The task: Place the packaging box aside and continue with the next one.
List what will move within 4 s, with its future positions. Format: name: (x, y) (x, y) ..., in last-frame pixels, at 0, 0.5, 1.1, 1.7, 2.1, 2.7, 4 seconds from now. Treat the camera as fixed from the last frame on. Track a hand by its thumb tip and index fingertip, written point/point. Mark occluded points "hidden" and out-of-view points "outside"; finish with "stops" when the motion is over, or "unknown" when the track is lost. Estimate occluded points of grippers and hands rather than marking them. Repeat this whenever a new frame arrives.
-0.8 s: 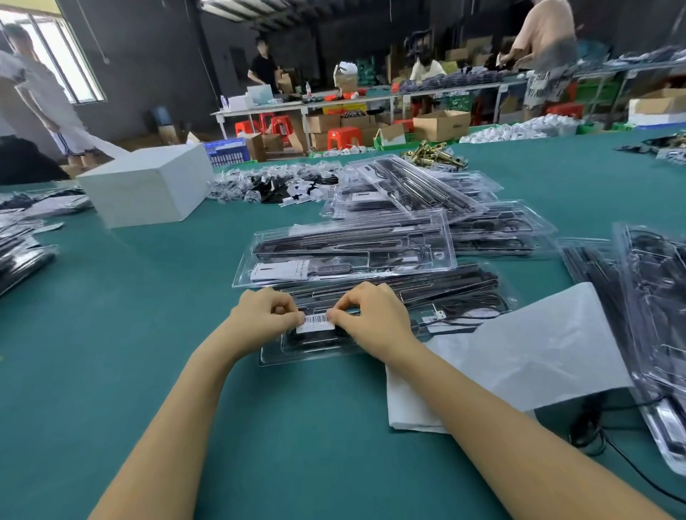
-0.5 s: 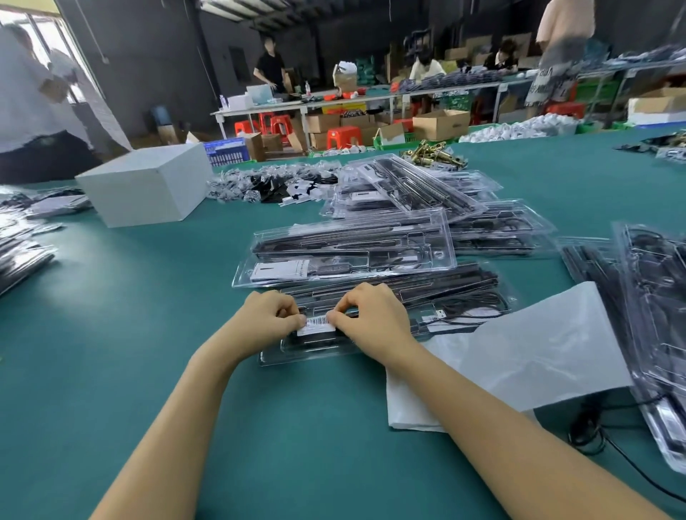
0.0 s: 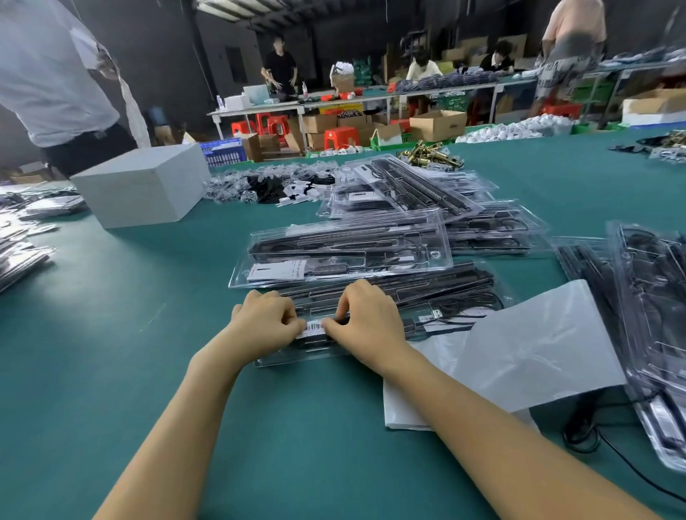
clear blister pack of black rods: (386, 311) (386, 311) (383, 308) (379, 308) (368, 290) (483, 117) (413, 207)
small white barcode sticker: (313, 327) (317, 327) (314, 325) (314, 325) (314, 289) hidden hidden
white label backing paper strip: (506, 357) (506, 357) (506, 357) (506, 357) (506, 357) (506, 357) (413, 295)
left hand: (304, 316)/(287, 324) (302, 303)/(287, 312) (268, 300)/(256, 308) (265, 305)/(260, 301) (262, 266)/(276, 272) (414, 335)/(433, 306) (390, 325)/(388, 304)
right hand: (323, 316)/(338, 315) (318, 309)/(349, 298) (360, 302)/(348, 296) (372, 279)/(363, 276) (355, 358)/(328, 275) (508, 106)/(493, 114) (417, 207)/(415, 216)

